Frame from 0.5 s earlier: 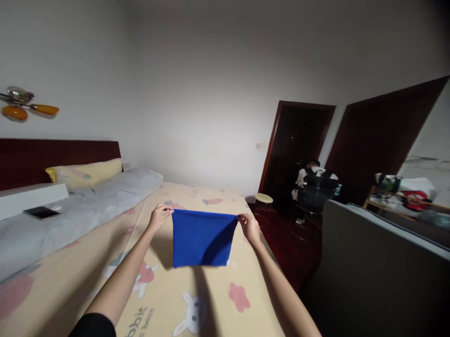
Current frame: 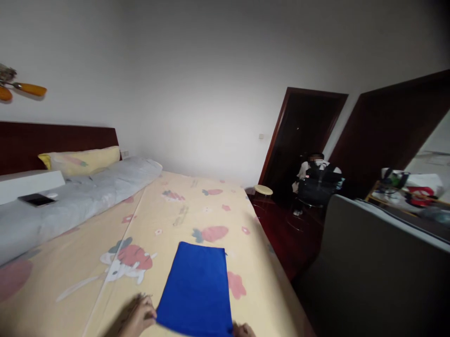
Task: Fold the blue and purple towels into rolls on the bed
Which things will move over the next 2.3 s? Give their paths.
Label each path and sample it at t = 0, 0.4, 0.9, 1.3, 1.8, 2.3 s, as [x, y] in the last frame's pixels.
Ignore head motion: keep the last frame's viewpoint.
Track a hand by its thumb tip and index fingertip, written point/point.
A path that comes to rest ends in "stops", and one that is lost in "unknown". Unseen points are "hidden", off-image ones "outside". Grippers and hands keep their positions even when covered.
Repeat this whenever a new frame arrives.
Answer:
blue towel: [198, 271] [196, 303] [195, 304] [196, 299] [196, 292] [201, 275]

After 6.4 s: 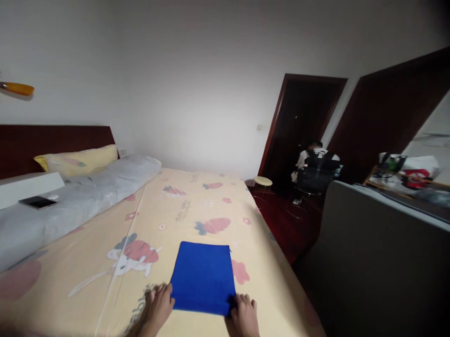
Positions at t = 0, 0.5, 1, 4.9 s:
left hand: [165, 299]/[172, 290] [194, 310]/[203, 301] [187, 309]/[199, 300] [183, 298]/[195, 287]
right hand: [239, 310]/[233, 304] [207, 308]/[202, 302] [208, 308]/[200, 303] [221, 301]/[216, 289]

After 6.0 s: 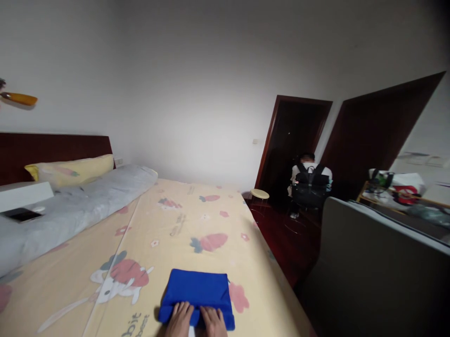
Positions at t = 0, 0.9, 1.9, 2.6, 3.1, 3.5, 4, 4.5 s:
blue towel: [198, 295] [199, 296] hidden [195, 313] [195, 313] [195, 313] [193, 309] [196, 306]
left hand: [180, 320]/[191, 307] [171, 306]/[178, 290] unknown

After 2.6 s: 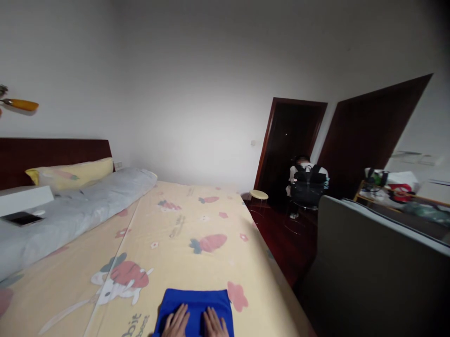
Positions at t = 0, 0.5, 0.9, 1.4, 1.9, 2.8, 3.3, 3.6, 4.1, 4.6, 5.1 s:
left hand: [177, 331]/[189, 311] [171, 328]/[183, 308] [172, 309]/[174, 295] [164, 287]/[166, 292] [189, 321]/[197, 302] outside/[169, 335] [165, 333]/[174, 317] [179, 336]/[192, 320] [186, 325]/[190, 311] [188, 319]/[192, 305] [186, 315]/[193, 302]
right hand: [204, 325]/[203, 312] [207, 322]/[205, 308] [211, 310]/[217, 299] [213, 310]/[216, 296] [195, 323]/[192, 307] outside outside/[217, 320] outside/[205, 320] [205, 323]/[201, 314] [202, 320]/[201, 310] [209, 313]/[208, 301]

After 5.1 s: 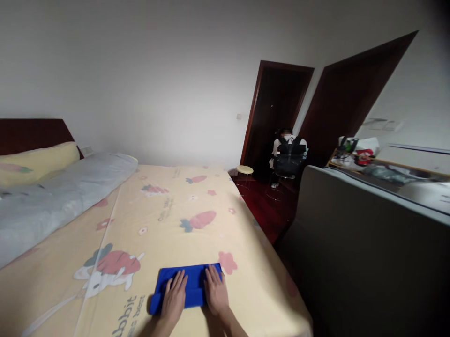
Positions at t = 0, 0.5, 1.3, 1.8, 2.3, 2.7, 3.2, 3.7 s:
blue towel: [191, 286] [190, 286] [192, 286] [189, 287] [189, 281] [188, 275] stops
left hand: [182, 287]/[188, 275] [180, 286]/[179, 272] [172, 285]/[172, 271] [173, 313]/[183, 297] [171, 299]/[179, 287] [173, 282]/[177, 273] [179, 281]/[182, 267] [179, 275]/[182, 263]
right hand: [203, 282]/[202, 272] [208, 276]/[211, 265] [212, 279]/[213, 266] [215, 306]/[209, 291] [215, 292]/[209, 283] [213, 279]/[209, 269] [204, 278]/[202, 264] [204, 275]/[203, 260]

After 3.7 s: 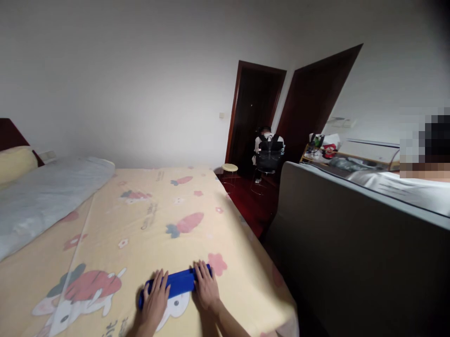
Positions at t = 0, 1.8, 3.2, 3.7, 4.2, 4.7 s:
blue towel: [179, 283] [186, 305] [187, 298] [238, 279] [291, 267] [264, 231]
left hand: [167, 287]/[169, 272] [154, 311]/[162, 299] [156, 314]/[169, 293] [184, 323]/[188, 299] [183, 324]/[190, 303] [182, 324]/[190, 303]
right hand: [193, 282]/[192, 266] [217, 294]/[212, 284] [220, 301]/[212, 285] [267, 276]/[253, 264] [306, 265]/[294, 255] [280, 245]/[277, 235]

